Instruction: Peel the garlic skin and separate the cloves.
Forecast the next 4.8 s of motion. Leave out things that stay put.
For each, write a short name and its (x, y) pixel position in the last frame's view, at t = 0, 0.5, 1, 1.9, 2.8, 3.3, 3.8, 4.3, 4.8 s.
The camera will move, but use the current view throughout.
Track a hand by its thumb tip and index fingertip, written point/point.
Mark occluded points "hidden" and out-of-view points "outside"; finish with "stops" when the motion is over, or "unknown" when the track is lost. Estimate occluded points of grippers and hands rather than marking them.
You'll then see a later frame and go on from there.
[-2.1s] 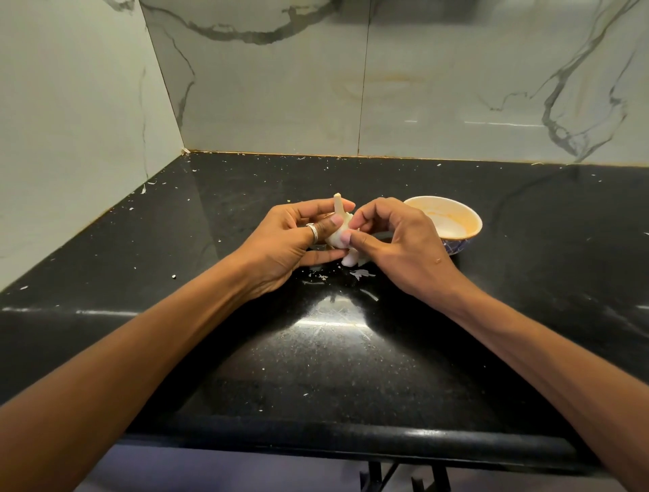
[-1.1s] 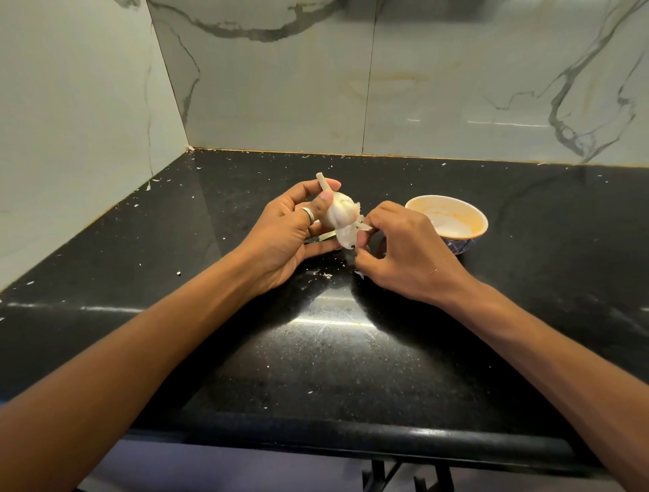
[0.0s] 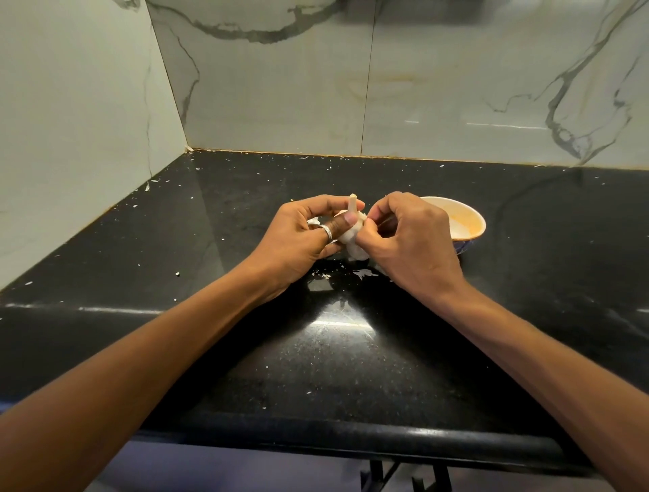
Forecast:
white garlic bulb with stem: (350, 226) (346, 218) (338, 213) (340, 226) (332, 217) (336, 217) (340, 227) stops
left hand: (354, 217)/(363, 207) (340, 204)/(348, 196) (333, 200)/(339, 190) (348, 214)/(354, 205) (331, 200)/(336, 196) (340, 199)/(333, 196) (337, 218)/(340, 202) (338, 221)/(346, 211) (335, 215)/(340, 212)
right hand: (362, 218)/(372, 223) (364, 210)/(366, 207) (358, 223)/(358, 218) (348, 210)/(357, 219) (365, 209)/(356, 205) (352, 210)/(349, 213) (357, 213)/(348, 215) (354, 216)/(345, 214) (351, 220)/(341, 209)

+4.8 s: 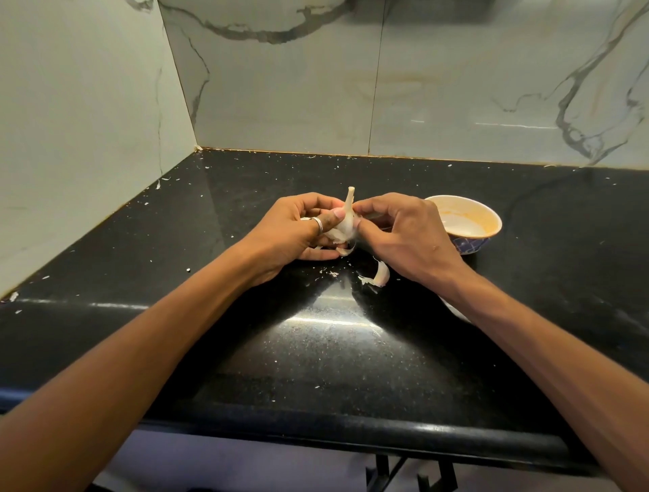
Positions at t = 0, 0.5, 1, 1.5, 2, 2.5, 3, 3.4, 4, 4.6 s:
left hand: (343, 214)/(348, 211) (346, 217)/(342, 215) (349, 222)/(348, 219) (346, 213)/(340, 216) (341, 207)/(330, 209) (344, 213)/(352, 207) (343, 211)/(351, 204) (337, 205)/(342, 196) (341, 210)/(349, 206) (345, 213)/(356, 221)
right hand: (359, 218)/(349, 207) (358, 221)/(344, 206) (358, 216)/(353, 214) (357, 218)/(344, 212) (348, 217)/(351, 233) (347, 219)/(355, 236) (352, 212)/(349, 233) (353, 210)/(342, 216) (348, 214)/(349, 214) (354, 223)/(363, 231)

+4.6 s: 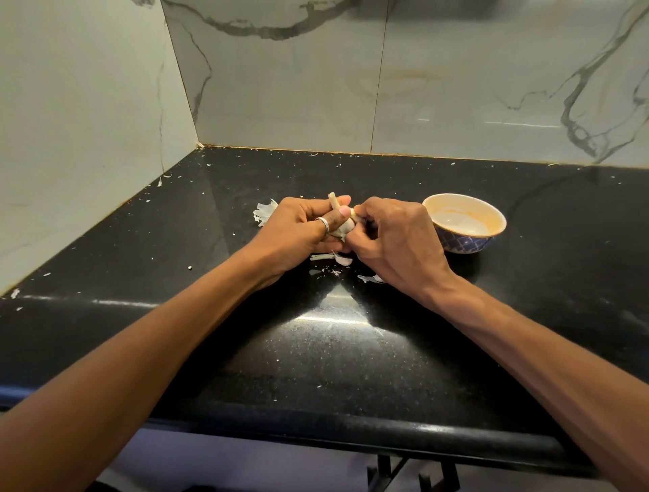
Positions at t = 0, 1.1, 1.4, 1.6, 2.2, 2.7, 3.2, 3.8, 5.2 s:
white garlic bulb with stem: (343, 221) (341, 216) (339, 216) (343, 215) (341, 211) (341, 212) (341, 210) (346, 205) (332, 180)
left hand: (348, 211)/(358, 219) (333, 208)/(343, 195) (340, 216)/(343, 200) (336, 223)/(344, 201) (328, 208)/(337, 190) (334, 215)/(347, 192) (334, 209)/(344, 190) (332, 199)/(340, 186) (315, 176)/(326, 165)
right hand: (357, 221)/(365, 229) (353, 216)/(351, 212) (357, 222)/(355, 219) (360, 227)/(359, 220) (347, 225)/(338, 222) (354, 228)/(345, 220) (349, 208)/(340, 216) (358, 222)/(347, 213) (355, 194)/(350, 165)

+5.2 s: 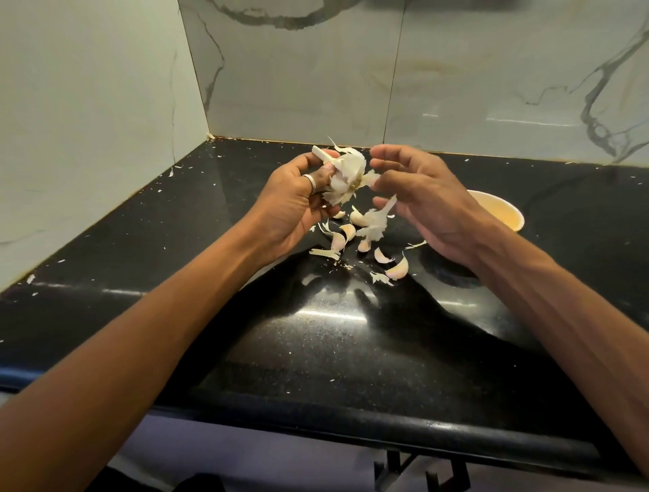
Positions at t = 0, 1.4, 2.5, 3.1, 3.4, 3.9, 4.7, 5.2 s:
white garlic bulb with stem: (347, 172) (345, 192) (342, 197) (345, 191) (344, 193) (332, 185) (357, 189) (343, 185)
papery garlic skins: (375, 221) (387, 240) stops
left hand: (330, 168)/(341, 157) (341, 183)/(345, 174) (340, 177)/(351, 171) (331, 179)/(351, 179) (331, 179)/(350, 182) (317, 171)/(337, 180) (344, 181)/(358, 197) (326, 168)/(343, 188)
right hand: (371, 188)/(365, 158) (356, 192)/(361, 185) (350, 187)/(355, 195) (363, 211)/(359, 192) (367, 211)/(354, 188) (371, 199)/(350, 172) (352, 218)/(348, 214) (367, 222)/(350, 217)

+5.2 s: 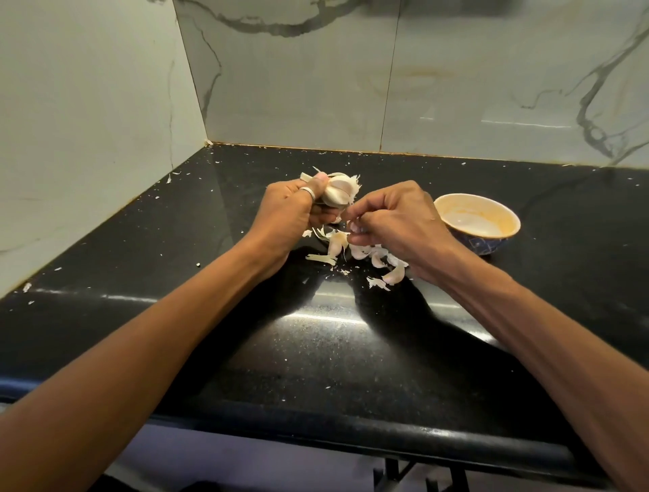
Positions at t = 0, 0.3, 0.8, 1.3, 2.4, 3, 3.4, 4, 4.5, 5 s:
white garlic bulb with stem: (339, 191) (322, 198) (334, 218) (335, 221) (324, 192) (280, 183) (308, 205) (319, 211) stops
papery garlic skins: (383, 253) (383, 253) (383, 253) (383, 253) (383, 253) (383, 253) (383, 253) (383, 253) (383, 253) (397, 244)
left hand: (322, 174)/(339, 193) (310, 182)/(329, 188) (331, 196)/(347, 199) (336, 200)/(340, 189) (324, 186)/(327, 180) (280, 165)/(279, 170) (314, 190)/(307, 193) (325, 182)/(312, 190) (359, 212)/(354, 192) (392, 265)/(395, 240)
right hand: (364, 227)/(346, 222) (366, 212)/(349, 212) (342, 201)/(341, 206) (342, 219)/(346, 214) (332, 204)/(339, 204) (263, 235)/(258, 215) (313, 241)/(314, 243) (336, 215)/(328, 212) (394, 210)/(381, 205) (382, 268)/(393, 238)

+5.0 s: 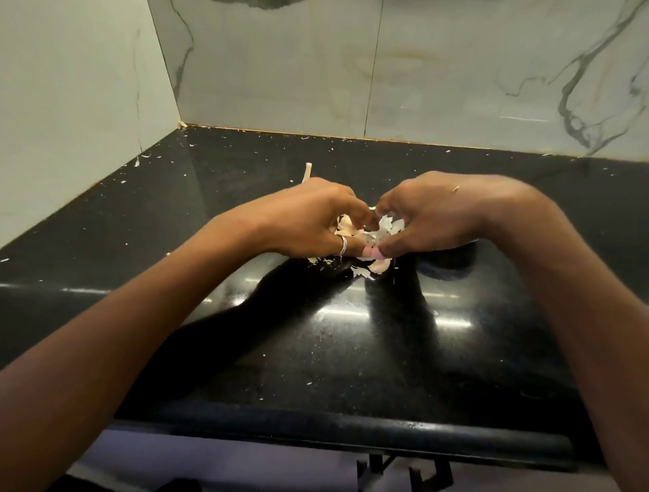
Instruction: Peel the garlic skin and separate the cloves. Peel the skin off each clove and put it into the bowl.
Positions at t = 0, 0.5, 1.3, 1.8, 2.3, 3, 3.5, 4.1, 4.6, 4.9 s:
large pinkish garlic clove: (380, 265) (380, 265) (389, 265) (365, 259) (364, 258) (326, 250) hidden hidden (308, 242) (304, 245)
papery garlic skins: (383, 229) (361, 232) (349, 220) (349, 220) (361, 224) (336, 212) (306, 201) stops
left hand: (377, 253)/(380, 227) (353, 224)/(364, 220) (309, 203)/(320, 207) (316, 190)/(313, 198) (316, 211)/(318, 214) (319, 193)/(319, 194) (374, 267)/(374, 255) (341, 234)/(340, 233) (287, 167)/(294, 174) (278, 174)/(294, 179)
right hand: (367, 257)/(378, 226) (357, 243)/(363, 231) (399, 265)/(400, 255) (375, 256)/(369, 231) (376, 273)/(379, 228) (346, 232)/(343, 191) (388, 250)/(371, 218) (350, 226)/(336, 203) (308, 243)/(299, 233) (301, 247)/(299, 246)

